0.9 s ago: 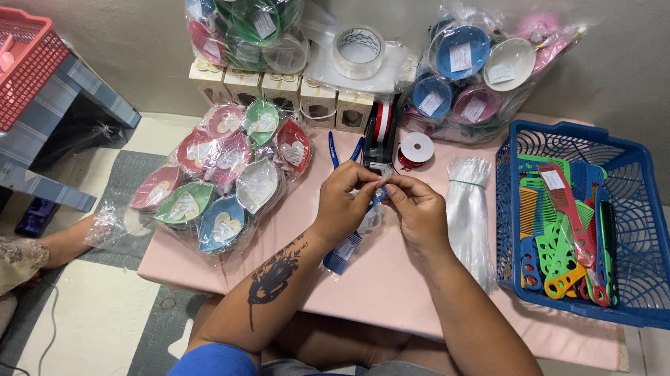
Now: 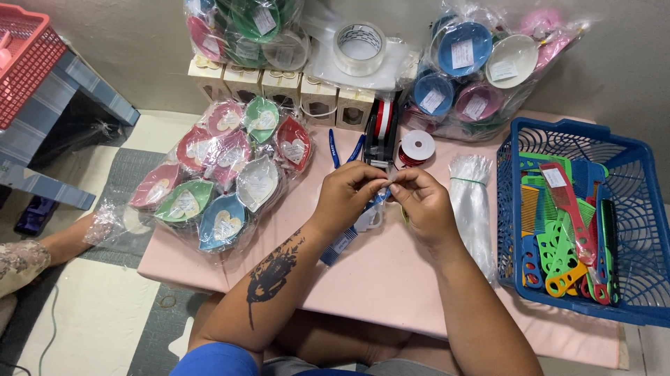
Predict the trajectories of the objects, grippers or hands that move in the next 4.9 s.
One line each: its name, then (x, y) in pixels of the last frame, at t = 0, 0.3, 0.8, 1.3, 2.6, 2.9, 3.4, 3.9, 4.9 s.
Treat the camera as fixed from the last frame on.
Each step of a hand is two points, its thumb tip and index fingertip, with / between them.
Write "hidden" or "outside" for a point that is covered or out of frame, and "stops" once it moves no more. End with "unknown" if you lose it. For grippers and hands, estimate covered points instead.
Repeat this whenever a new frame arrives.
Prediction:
blue comb in clear plastic sleeve: (354, 228) (350, 232) (350, 235) hidden (354, 230) (355, 230) (351, 230) (369, 205) (378, 212)
left hand: (385, 180)/(387, 173) (389, 189)/(390, 184) (389, 191)/(390, 184) (389, 191)/(389, 192) (393, 181)/(397, 196) (394, 188)/(395, 198) (394, 198)/(395, 203) (388, 203)/(382, 202) (395, 214)/(400, 210)
right hand: (395, 185)/(393, 176) (393, 186)/(394, 175) (401, 179)/(402, 179) (401, 178)/(403, 176) (401, 179)/(406, 179) (398, 181)/(404, 180) (396, 182)/(402, 181) (391, 186)/(395, 184) (430, 163)/(422, 168)

